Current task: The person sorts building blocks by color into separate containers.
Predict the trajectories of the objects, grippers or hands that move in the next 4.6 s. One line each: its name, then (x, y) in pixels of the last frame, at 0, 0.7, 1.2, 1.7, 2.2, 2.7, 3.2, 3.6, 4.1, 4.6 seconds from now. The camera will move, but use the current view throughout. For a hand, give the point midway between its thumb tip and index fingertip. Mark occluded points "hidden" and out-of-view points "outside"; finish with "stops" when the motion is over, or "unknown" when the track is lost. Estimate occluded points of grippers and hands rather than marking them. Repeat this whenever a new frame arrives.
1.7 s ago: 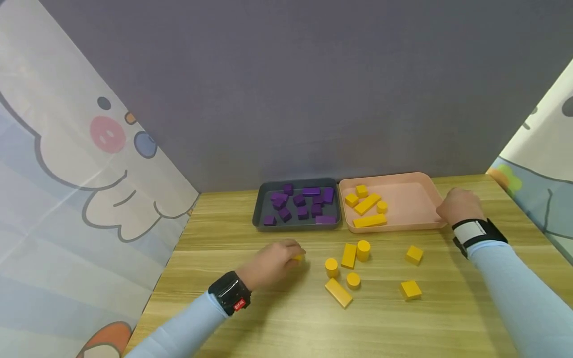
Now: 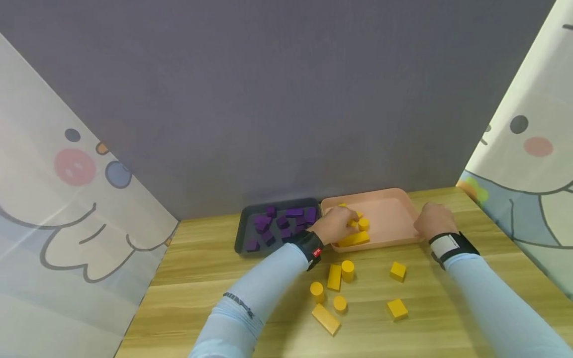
left hand: (361, 228) (360, 230) (356, 224) (336, 238) (337, 250) stops
right hand: (431, 227) (431, 226) (432, 226) (433, 226) (431, 226) (431, 226) (404, 215) (348, 264) (345, 277) (352, 263)

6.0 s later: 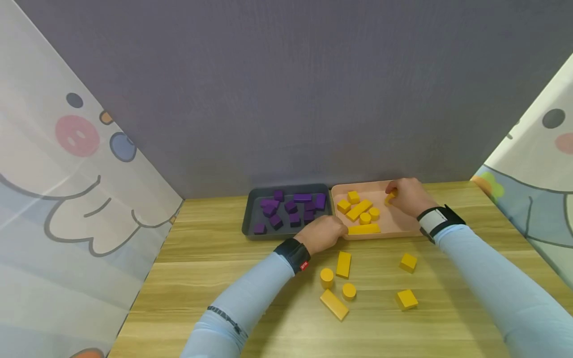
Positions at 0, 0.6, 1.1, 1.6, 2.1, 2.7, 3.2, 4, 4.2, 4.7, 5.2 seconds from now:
tall yellow cylinder: (390, 198) (389, 199) (389, 200) (407, 196) stops
flat yellow rectangular block: (344, 265) (344, 265) (344, 265) (344, 265) (344, 265) (343, 272) (353, 276) (358, 270) (361, 254) (384, 190) (388, 195)
right hand: (393, 198) (393, 199) (393, 201) (363, 231) (347, 276) (345, 282) (353, 285) (361, 278) (363, 261) (384, 195) (391, 197)

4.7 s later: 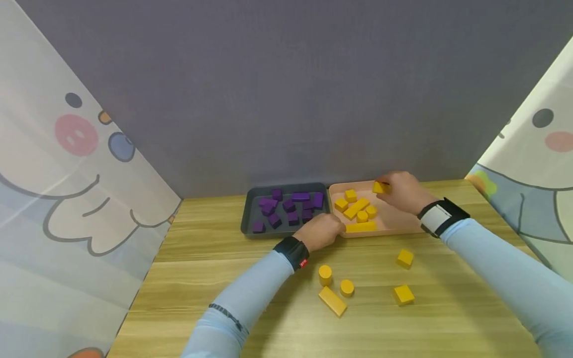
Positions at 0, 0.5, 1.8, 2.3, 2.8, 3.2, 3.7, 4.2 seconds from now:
flat yellow rectangular block: (381, 188) (384, 193) (384, 199) stops
right hand: (381, 193) (388, 196) (393, 198) (380, 197) (341, 251) (323, 285) (320, 289) (328, 293)

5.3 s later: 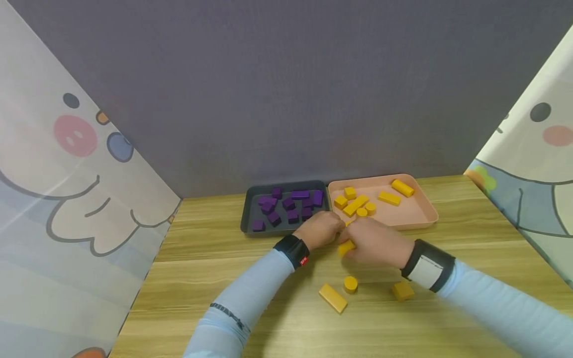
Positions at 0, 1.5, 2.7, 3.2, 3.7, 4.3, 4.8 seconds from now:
tall yellow cylinder: (346, 248) hidden hidden (386, 202) stops
right hand: (347, 257) (382, 196) (383, 197) (355, 246) (350, 292) (345, 302) (347, 301)

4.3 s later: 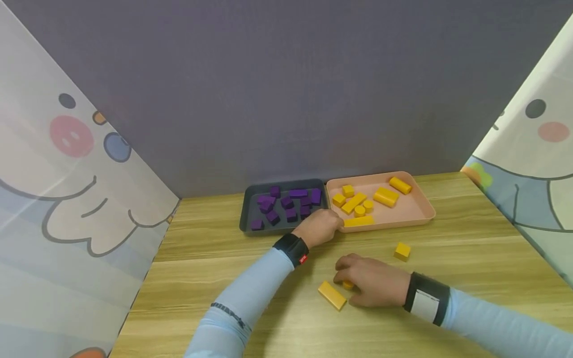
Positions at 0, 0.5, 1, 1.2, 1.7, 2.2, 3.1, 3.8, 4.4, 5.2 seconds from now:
short yellow cylinder: (347, 284) (348, 284) (352, 259) (363, 228) (378, 203) (380, 204) (379, 207) stops
right hand: (345, 298) (346, 297) (353, 265) (362, 235) (381, 206) (383, 208) (384, 212) (382, 208) (336, 274) (322, 301)

